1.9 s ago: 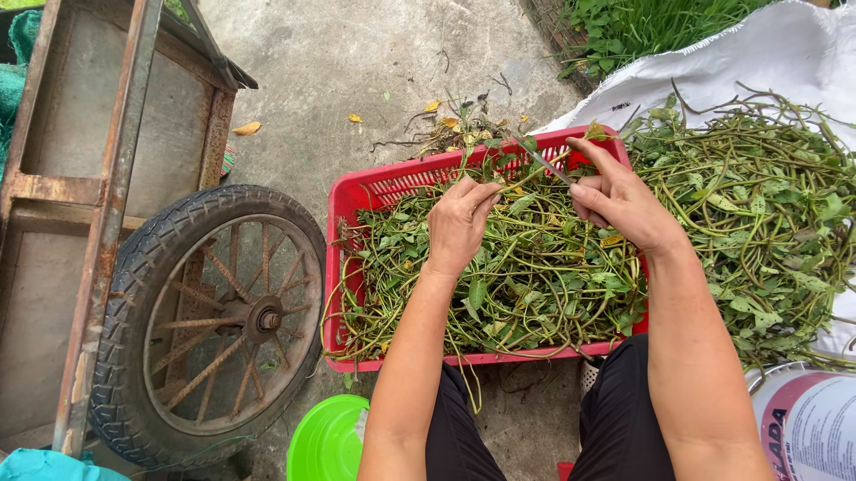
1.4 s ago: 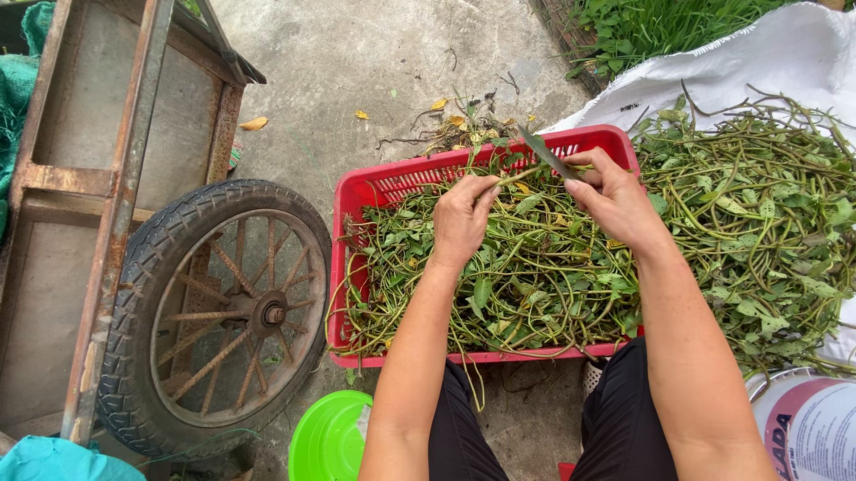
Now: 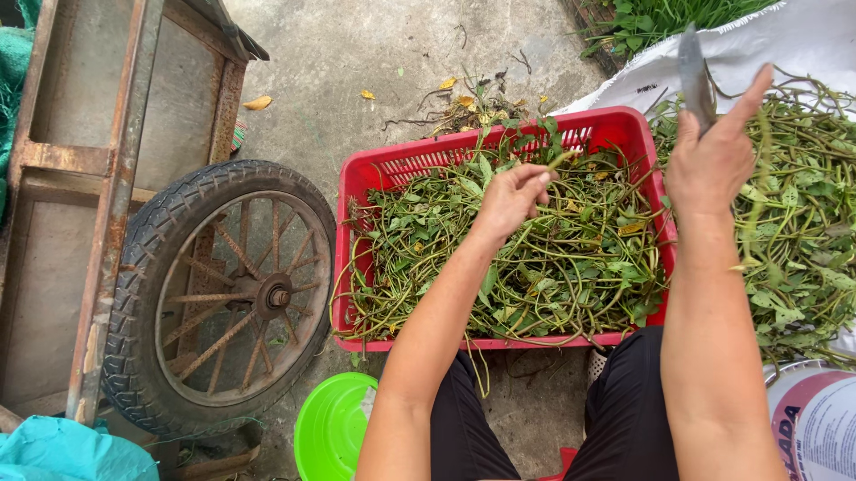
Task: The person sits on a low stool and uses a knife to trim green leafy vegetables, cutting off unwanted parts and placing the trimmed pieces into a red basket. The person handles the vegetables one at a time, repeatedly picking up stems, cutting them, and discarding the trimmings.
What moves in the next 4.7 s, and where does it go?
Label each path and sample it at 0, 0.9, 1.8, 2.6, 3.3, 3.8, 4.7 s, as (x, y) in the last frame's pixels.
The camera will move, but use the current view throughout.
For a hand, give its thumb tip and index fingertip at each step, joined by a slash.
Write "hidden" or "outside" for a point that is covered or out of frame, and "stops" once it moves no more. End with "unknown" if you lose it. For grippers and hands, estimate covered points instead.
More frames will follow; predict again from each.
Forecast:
black-handled knife: (701, 104) (666, 129) (621, 155) (565, 177) (568, 175) (528, 220) (566, 179)
long thick curved vine stem: hidden hidden (533, 123) (518, 139) (512, 122) (474, 148) (547, 126)
left hand: (545, 182)/(554, 179) (529, 217)/(526, 215) (481, 168)/(489, 167) (534, 165)/(533, 161) (511, 196)/(482, 189) (462, 146)/(472, 141) (536, 178)/(542, 175)
right hand: (687, 111)/(774, 66) (659, 142)/(688, 112) (643, 137)/(607, 108) (581, 146)/(552, 181) (584, 147)/(552, 181) (522, 195)/(519, 221) (558, 170)/(556, 133)

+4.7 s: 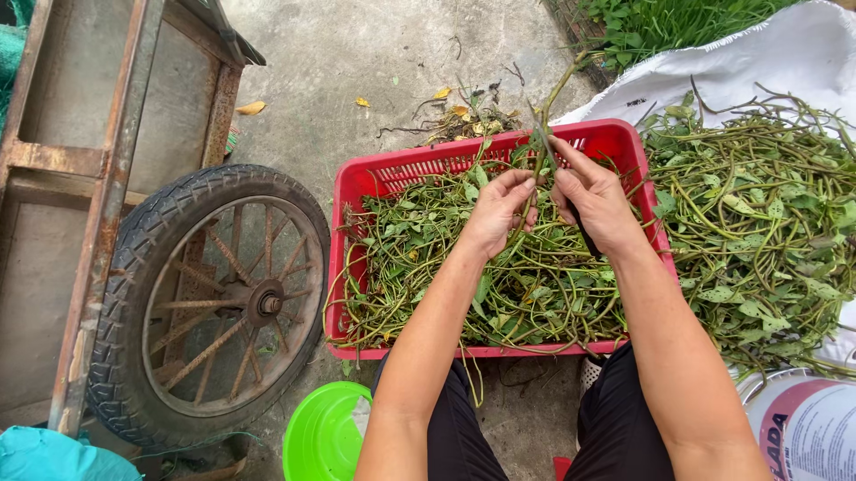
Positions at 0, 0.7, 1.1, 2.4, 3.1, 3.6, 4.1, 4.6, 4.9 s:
black-handled knife: (562, 183) (603, 134) (551, 174) (609, 180) (547, 199) (541, 184) (624, 130) (625, 141) (626, 148)
long thick curved vine stem: (543, 131) (544, 133) (543, 125) (555, 148) (568, 146) (588, 167) (642, 139) (600, 145) (590, 140)
left hand: (532, 182)/(538, 180) (530, 183)/(532, 183) (533, 183)/(536, 182) (513, 196)/(511, 193) (518, 192)/(525, 189) (502, 184)/(509, 177) (568, 194)/(566, 194) (561, 151)/(565, 154) (540, 170)/(551, 162)
right hand: (555, 175)/(552, 138) (588, 150)/(600, 114) (547, 179)/(549, 139) (604, 152)/(603, 138) (538, 211)/(549, 150) (541, 193)/(539, 172) (613, 135)/(632, 136) (656, 145)/(696, 95) (623, 148)/(615, 155)

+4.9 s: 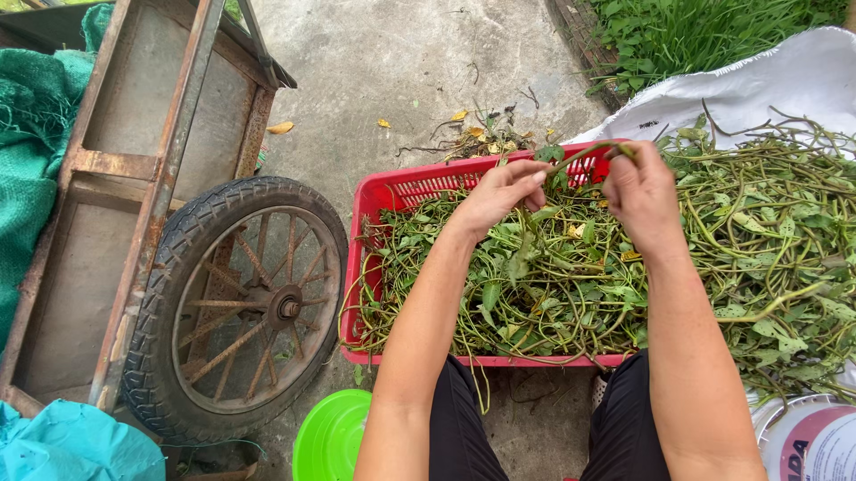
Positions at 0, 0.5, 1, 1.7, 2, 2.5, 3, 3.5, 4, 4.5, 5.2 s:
black-handled knife: (618, 158) (559, 185) (569, 178) (561, 183) (687, 134) (646, 162) (598, 177) (672, 154) (696, 149) (575, 178) (595, 173)
long thick curved vine stem: (586, 151) (578, 176) (556, 172) (556, 182) hidden hidden hidden hidden hidden hidden hidden
thin leafy vine stem: hidden hidden hidden hidden hidden (542, 206) (529, 156) (574, 182) (598, 149) (576, 168) (596, 153)
left hand: (540, 179)/(551, 172) (540, 193)/(551, 190) (530, 190)/(540, 196) (552, 189)/(557, 183) (528, 182)/(523, 173) (540, 185)/(539, 184) (486, 150)/(489, 148) (514, 203)/(509, 192) (563, 175)/(576, 187) (576, 186)/(579, 186) (579, 171)/(588, 182)
right hand: (614, 157)/(608, 165) (563, 198)/(573, 157) (568, 185)/(586, 161) (562, 191)/(570, 165) (674, 143)/(714, 129) (647, 143)/(633, 145) (576, 184)/(577, 179) (645, 153)/(633, 161) (676, 144)/(721, 112) (585, 181)/(593, 154) (665, 161)/(709, 127)

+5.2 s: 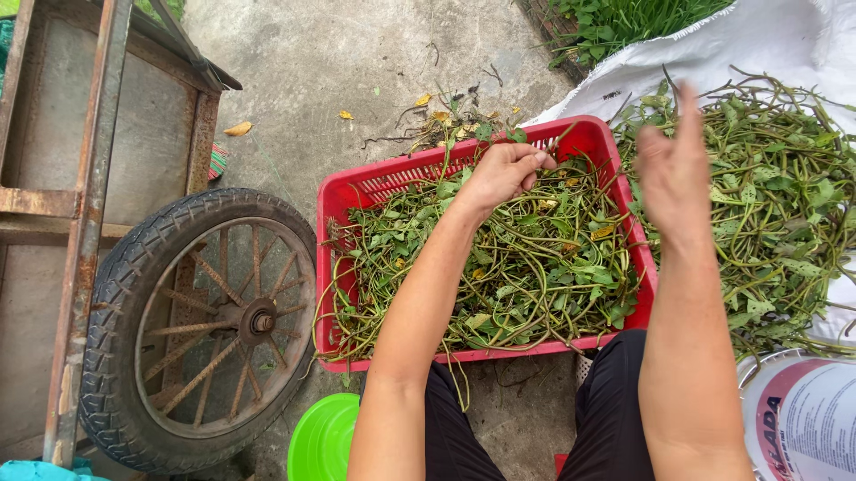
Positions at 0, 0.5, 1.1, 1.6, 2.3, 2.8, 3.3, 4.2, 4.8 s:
black-handled knife: (561, 159) (575, 154) (636, 143) (615, 126) (711, 109) (626, 106) (542, 150) (527, 167) (647, 147)
thin leafy vine stem: (562, 138) (553, 160) hidden hidden hidden hidden hidden hidden hidden
branching leafy vine stem: hidden hidden hidden (514, 81) (565, 176) (533, 148) (516, 165) (524, 157) hidden
left hand: (545, 158)/(556, 168) (514, 178)/(525, 181) (564, 198)/(552, 199) (461, 60)/(471, 55) (370, 186)/(366, 189) (463, 173)/(473, 146) (454, 167)/(462, 164) (518, 178)/(521, 172) (501, 169)/(508, 156)
right hand: (632, 142)/(675, 101) (584, 158)/(594, 145) (636, 131)/(627, 129) (613, 121)/(594, 117) (674, 106)/(659, 122) (600, 106)/(592, 120) (531, 176)/(530, 144) (533, 167)/(520, 164) (670, 130)/(638, 133)

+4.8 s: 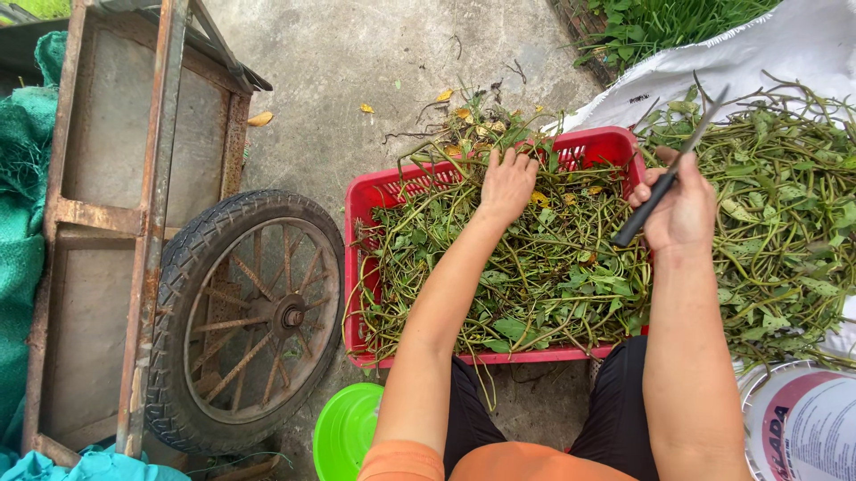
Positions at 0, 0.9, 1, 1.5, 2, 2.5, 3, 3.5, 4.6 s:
black-handled knife: (673, 168) (642, 168) (636, 172) (577, 175) (541, 197) (558, 221) (589, 228) (541, 229) (572, 235)
thick arched vine stem: hidden (515, 113) (514, 113) (513, 144) (511, 174) (521, 189) (534, 202) (526, 218) (532, 214)
left hand: (521, 180)/(528, 166) (456, 156)/(465, 152) (455, 163)/(464, 158) (464, 174)/(445, 155) (497, 186)/(500, 177) (505, 199)/(504, 193) (494, 212)/(494, 208) (501, 225)/(506, 224) (498, 220)/(498, 211)
right hand: (698, 154)/(664, 153) (659, 158)/(635, 134) (648, 160)/(629, 133) (576, 185)/(570, 154) (542, 204)/(533, 173) (551, 213)/(535, 192) (584, 212)/(581, 177) (545, 237)/(542, 205) (575, 226)/(550, 201)

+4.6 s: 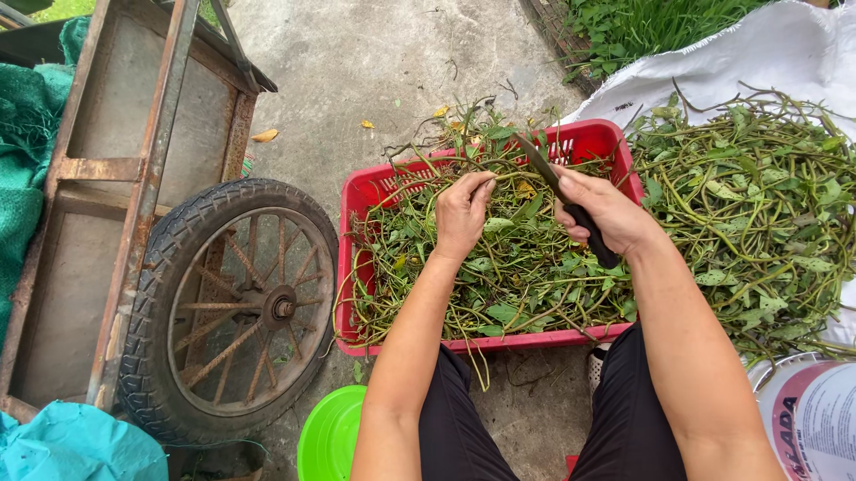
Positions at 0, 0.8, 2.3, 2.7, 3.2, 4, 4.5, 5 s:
black-handled knife: (562, 194) (523, 198) (501, 175) (500, 189) (543, 165) (599, 178) (544, 181) (538, 188)
thick arched vine stem: (524, 175) (536, 174) (519, 142) (528, 176) (544, 153) (514, 163) (535, 141) (522, 146)
small yellow leaf: hidden hidden hidden hidden (522, 191) (522, 191) (517, 189) (498, 181)
left hand: (493, 181)/(493, 174) (478, 186)/(487, 195) (471, 175)/(484, 177) (496, 182)/(507, 187) (491, 183)/(504, 183) (503, 200)/(502, 192) (520, 203)/(519, 198) (506, 183)/(511, 182)
right hand: (564, 181)/(541, 166) (514, 205)/(514, 157) (502, 183)/(503, 156) (509, 193)/(513, 158) (548, 169)/(559, 162) (592, 152)/(590, 142) (545, 161)/(524, 167) (536, 169)/(520, 182)

